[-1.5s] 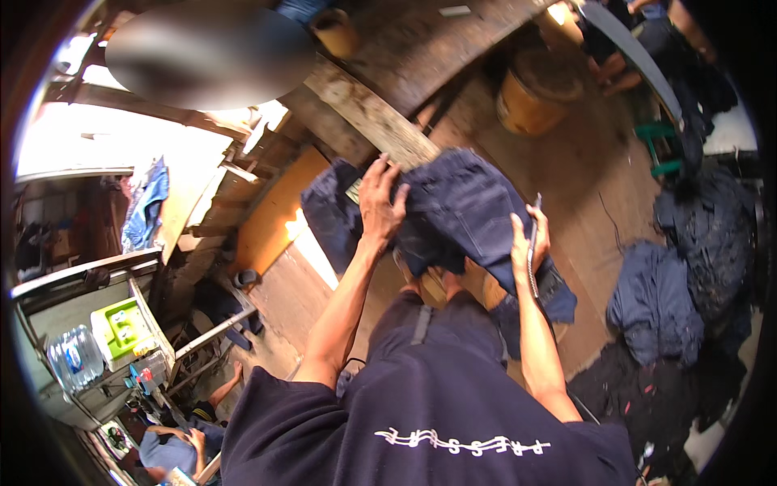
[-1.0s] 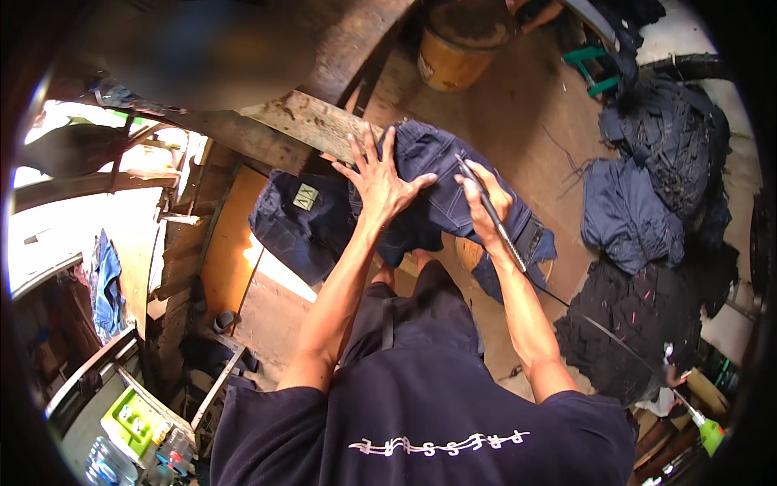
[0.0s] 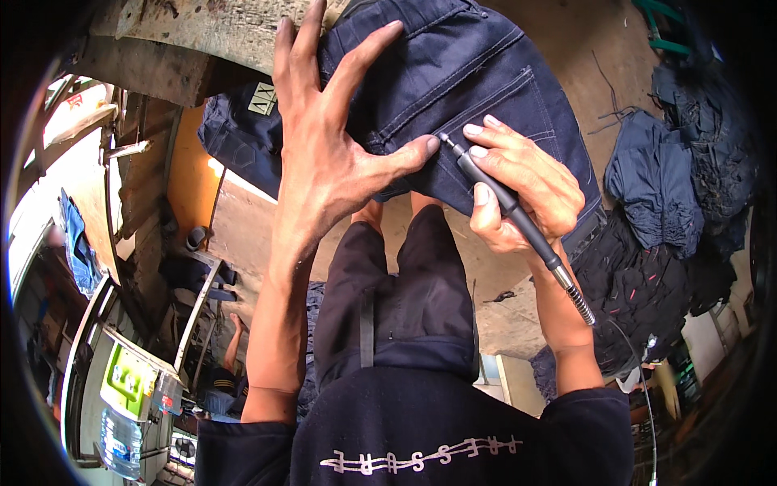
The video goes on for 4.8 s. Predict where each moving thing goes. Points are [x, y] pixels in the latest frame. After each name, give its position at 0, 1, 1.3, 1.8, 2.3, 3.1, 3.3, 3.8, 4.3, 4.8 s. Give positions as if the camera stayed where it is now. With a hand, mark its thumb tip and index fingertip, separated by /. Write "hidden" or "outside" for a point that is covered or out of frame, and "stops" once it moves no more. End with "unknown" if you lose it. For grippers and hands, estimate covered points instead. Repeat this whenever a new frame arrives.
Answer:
black pen-style rotary grinder: [504, 202] [530, 194] [536, 184] [532, 186] [538, 188] [532, 207] [519, 210] stops
dark blue denim shorts: [455, 103] [451, 117] [447, 114] [443, 122] [440, 120] [430, 125] [420, 137] [410, 143] stops
left hand: [426, 145]/[392, 33] [422, 148]/[385, 38] [436, 146]/[381, 35] [435, 139]/[385, 30] [418, 157]/[363, 47] [415, 168]/[305, 73] [415, 172]/[300, 78] [412, 173]/[294, 81] stops
right hand: [484, 177]/[480, 154] [516, 168]/[510, 135] [520, 162]/[514, 130] [516, 166]/[504, 131] [522, 165]/[514, 128] [512, 178]/[507, 141] [503, 184]/[493, 150] [502, 182]/[494, 146] stops

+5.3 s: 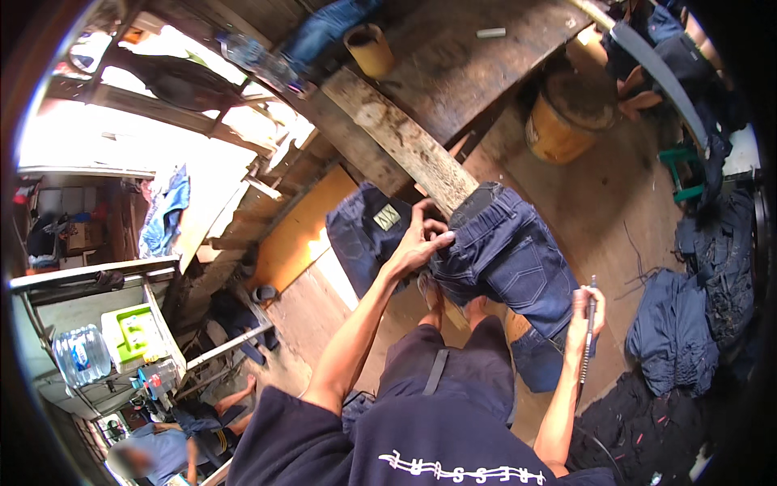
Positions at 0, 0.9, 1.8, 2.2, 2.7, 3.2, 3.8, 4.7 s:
black pen-style rotary grinder: [591, 318] [625, 320] [522, 276] [524, 272] [510, 278] [509, 274] [519, 257] [521, 264]
dark blue denim shorts: [504, 258] [566, 336] [506, 243] [498, 237] [496, 238] [494, 239] stops
left hand: [452, 237]/[440, 205] [544, 273]/[538, 273] [492, 261]/[497, 225] [482, 265]/[495, 227] [481, 270]/[497, 225] [481, 269]/[499, 226] [482, 269]/[493, 210] [482, 274]/[492, 217]
right hand: [579, 288]/[587, 286] [623, 294]/[631, 294] [514, 269]/[515, 248] [516, 266]/[512, 249] [499, 271]/[494, 258] [500, 268]/[496, 255] [516, 252]/[510, 236] [512, 259]/[509, 244]

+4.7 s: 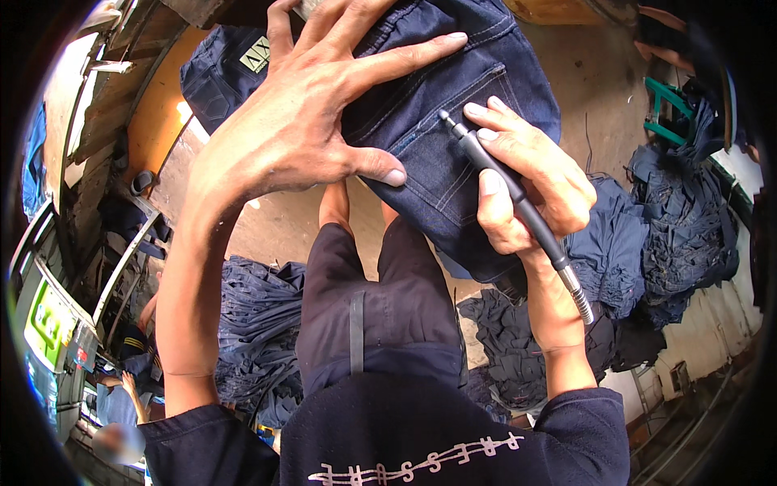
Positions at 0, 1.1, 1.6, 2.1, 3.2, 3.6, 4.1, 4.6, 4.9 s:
black pen-style rotary grinder: [510, 190] [531, 161] [532, 151] [533, 151] [558, 229] [550, 304] [494, 335] [453, 351] [433, 358]
dark blue denim shorts: [447, 119] [443, 109] [444, 112] [443, 115] [433, 111] [516, 243] [393, 269] [235, 103] [246, 88]
left hand: [407, 182]/[449, 52] [433, 138]/[453, 31] [427, 142]/[444, 33] [430, 140]/[443, 31] [416, 9]/outside [521, 251]/[527, 235] [417, 298]/[418, 279] [165, 121]/[147, 101] [301, 218]/[306, 199]
right hand: [489, 169]/[488, 130] [511, 136]/[508, 99] [517, 128]/[514, 91] [516, 129]/[513, 89] [553, 198]/[575, 190] [569, 287]/[575, 284] [506, 309]/[509, 307] [458, 328]/[465, 325] [445, 340]/[446, 336]

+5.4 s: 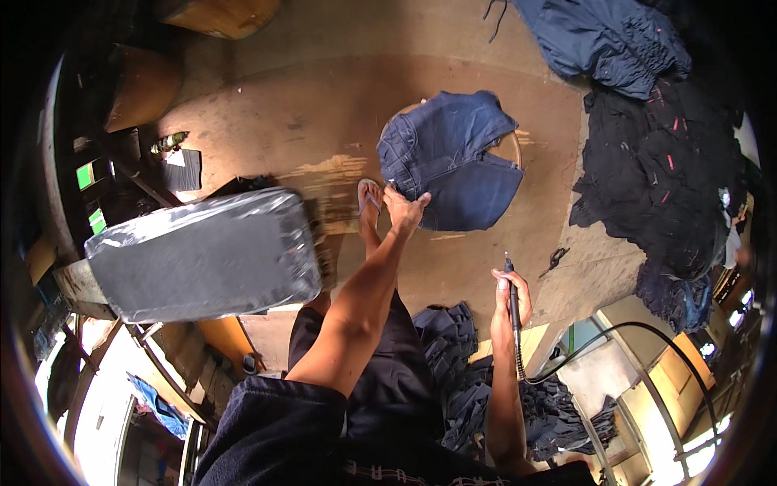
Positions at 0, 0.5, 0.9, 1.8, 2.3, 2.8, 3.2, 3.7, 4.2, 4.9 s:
black pen-style rotary grinder: [512, 298] [557, 267] [479, 244] [207, 226] [227, 200] [246, 196] [252, 189] [156, 200] [124, 221] [144, 217]
dark blue denim shorts: [449, 160] [452, 160] [372, 283] [141, 297] [145, 270] [176, 234] [152, 274] [151, 294] [140, 335] [114, 328]
small wooden block with a hole: hidden hidden hidden [60, 311] [60, 311] [62, 306] [89, 302] [105, 280] [101, 268] [105, 303]
left hand: [417, 193]/[390, 182] [466, 225]/[459, 218] [412, 302]/[413, 277] [166, 278]/[131, 239] [96, 275]/[76, 270] [73, 275]/[67, 271] [115, 251]/[101, 241] [129, 238]/[108, 221] [120, 241]/[101, 230] [129, 272]/[116, 246]
right hand: [501, 281]/[503, 274] [525, 243]/[545, 228] [449, 221]/[463, 200] [177, 229]/[175, 191] [186, 206]/[201, 156] [193, 191]/[216, 141] [198, 189]/[222, 141] [146, 216]/[131, 192] [103, 227]/[93, 225] [122, 229]/[115, 219]

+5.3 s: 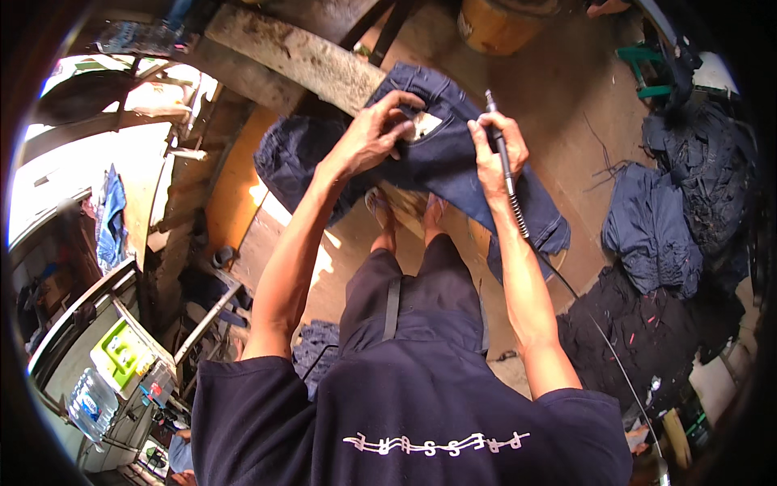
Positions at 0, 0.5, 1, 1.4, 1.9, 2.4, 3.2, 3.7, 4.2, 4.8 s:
black pen-style rotary grinder: [500, 148] [443, 182] [434, 180] [434, 181] [434, 181] [464, 166] [453, 170] [459, 169] stops
dark blue denim shorts: [447, 148] [442, 138] [440, 143] [430, 141] [435, 141] [435, 149] [433, 150] [428, 150] stops
small wooden block with a hole: [421, 125] [400, 129] [396, 132] [386, 131] [389, 133] [401, 127] [406, 125] [400, 123] stops
left hand: [414, 124]/[419, 110] [410, 151]/[425, 125] [408, 158]/[424, 126] [411, 155]/[432, 122] [410, 156]/[429, 124] [421, 154]/[427, 118] [423, 153]/[427, 114] stops
right hand: [473, 124]/[484, 120] [434, 169]/[434, 151] [431, 172]/[426, 152] [429, 173]/[424, 152] [430, 173]/[425, 153] [459, 159]/[457, 138] [449, 164]/[443, 144] [452, 158]/[448, 139] stops

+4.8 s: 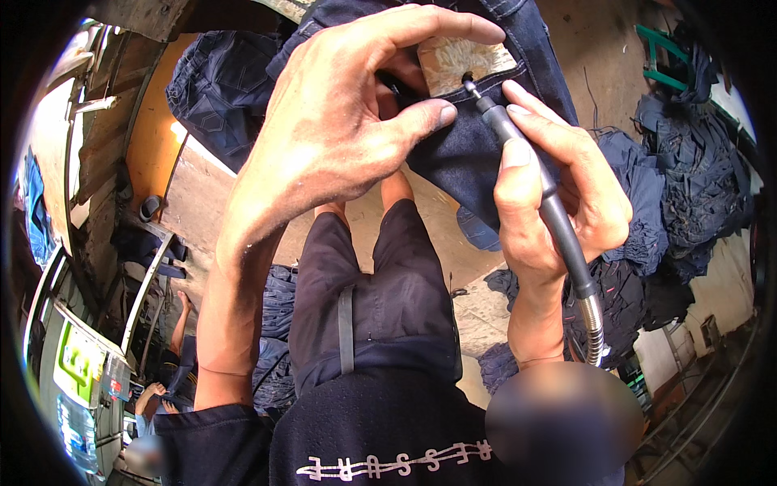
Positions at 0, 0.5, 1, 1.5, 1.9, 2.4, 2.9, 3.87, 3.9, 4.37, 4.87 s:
black pen-style rotary grinder: [539, 182] [543, 183] [600, 166] [565, 160] [599, 146] [567, 181] [551, 171] [550, 160] stops
dark blue denim shorts: [467, 134] [465, 134] [490, 126] [492, 103] [495, 92] [501, 103] [489, 117] stops
left hand: [457, 112]/[495, 32] [461, 119]/[502, 38] [461, 117]/[484, 30] [474, 110]/[465, 16] [448, 64]/[476, 20] [491, 99]/[503, 44] [484, 108]/[494, 40] stops
right hand: [521, 143]/[519, 108] [518, 142]/[519, 106] [589, 141]/[587, 102] [554, 138]/[556, 100] [597, 132]/[608, 93] [552, 145]/[569, 120] [532, 137]/[545, 108] [533, 135]/[543, 106] [533, 135]/[543, 106] [537, 137]/[545, 103] [546, 141]/[554, 104]

